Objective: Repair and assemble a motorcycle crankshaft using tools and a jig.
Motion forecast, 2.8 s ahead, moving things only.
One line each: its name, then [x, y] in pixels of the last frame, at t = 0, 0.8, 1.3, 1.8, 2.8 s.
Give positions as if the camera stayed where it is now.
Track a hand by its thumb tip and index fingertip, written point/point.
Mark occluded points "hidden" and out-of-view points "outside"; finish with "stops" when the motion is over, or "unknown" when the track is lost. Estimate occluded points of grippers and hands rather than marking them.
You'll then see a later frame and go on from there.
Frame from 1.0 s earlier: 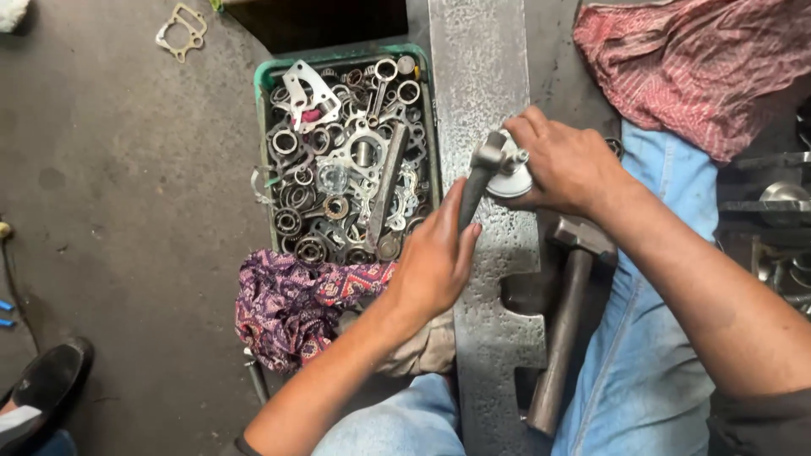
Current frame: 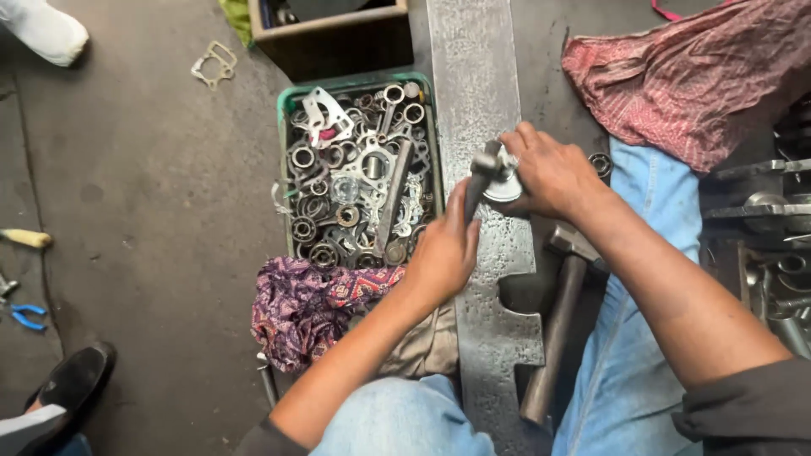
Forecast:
small hammer with dark handle: [474, 194] [363, 196] stops
shiny steel pipe: hidden outside outside outside [550, 79]
left hand: [475, 211]/[456, 164] [328, 297]/[319, 268] unknown
right hand: [501, 200]/[505, 132] [794, 380]/outside outside outside [556, 284]/[585, 276]

